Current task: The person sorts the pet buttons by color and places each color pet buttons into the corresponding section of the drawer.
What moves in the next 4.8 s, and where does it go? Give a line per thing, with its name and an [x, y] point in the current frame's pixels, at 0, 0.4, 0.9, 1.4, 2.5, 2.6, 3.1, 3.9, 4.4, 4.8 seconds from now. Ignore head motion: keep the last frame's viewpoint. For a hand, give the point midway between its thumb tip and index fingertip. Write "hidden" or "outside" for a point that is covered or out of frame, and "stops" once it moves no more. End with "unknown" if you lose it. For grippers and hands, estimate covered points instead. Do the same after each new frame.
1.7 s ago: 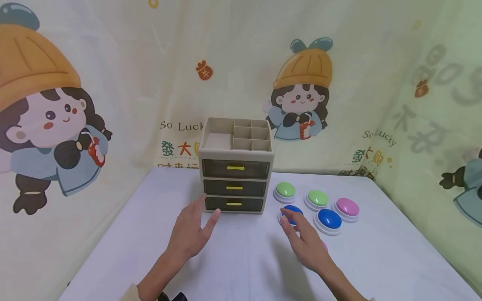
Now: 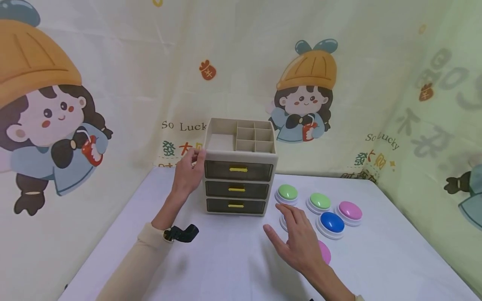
translucent gray drawer with yellow handle: [239, 171] [239, 171] [239, 171] [239, 171] [239, 171] [239, 171] [239, 171] [239, 173] [239, 180] [240, 187]
right hand: [269, 218] [267, 219] [250, 210] [246, 207] [240, 189] [239, 188] [243, 177] [242, 178] [243, 188] [244, 196]

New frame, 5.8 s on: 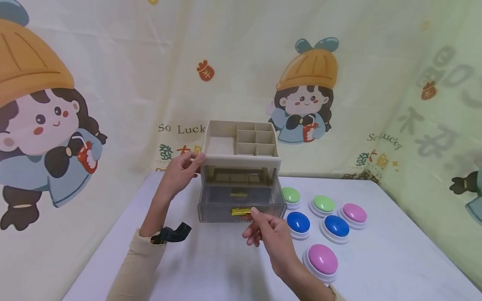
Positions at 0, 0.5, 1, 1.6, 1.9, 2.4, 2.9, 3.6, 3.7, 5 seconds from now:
right hand: [247, 215] [250, 239] [275, 234] [290, 219] [285, 216] [284, 208] [287, 200] [289, 193] stops

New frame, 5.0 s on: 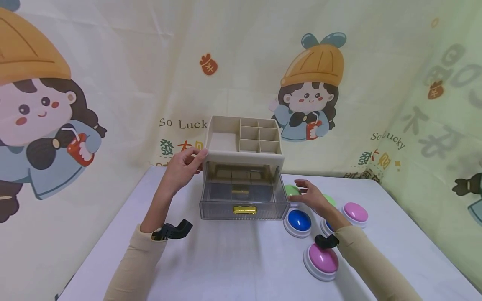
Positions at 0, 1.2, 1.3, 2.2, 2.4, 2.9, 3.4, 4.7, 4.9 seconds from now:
green pet button: [291, 192] [291, 194] [291, 193] [297, 188] [298, 188] [298, 191] [301, 185] [301, 176] [299, 174]
right hand: [292, 190] [291, 193] [290, 194] [296, 187] [297, 187] [298, 189] [302, 183] [303, 173] [301, 171]

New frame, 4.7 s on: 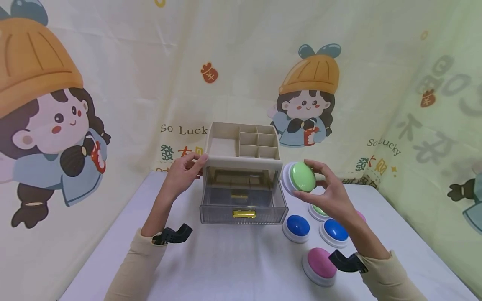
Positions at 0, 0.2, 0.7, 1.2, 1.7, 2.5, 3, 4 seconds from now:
green pet button: [299, 178] [297, 176] [285, 172] [273, 171] [262, 174] [244, 181] [236, 183] [225, 189]
right hand: [301, 177] [299, 175] [287, 171] [274, 171] [263, 172] [243, 179] [234, 182] [222, 187]

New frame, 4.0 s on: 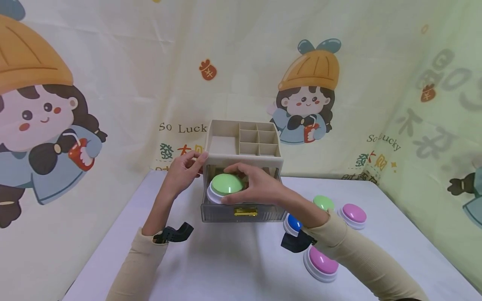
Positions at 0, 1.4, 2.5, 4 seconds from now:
right hand: [223, 186] [234, 184] [279, 176] [296, 178]

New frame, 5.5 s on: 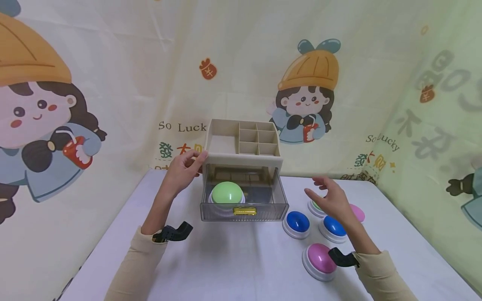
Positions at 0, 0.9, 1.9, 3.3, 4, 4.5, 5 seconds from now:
green pet button: [317, 207] [317, 207] [317, 207] [317, 207] [318, 203] [321, 196] [320, 195]
right hand: [310, 185] [316, 189] [320, 193] [319, 200] [318, 202] [322, 194] [321, 192]

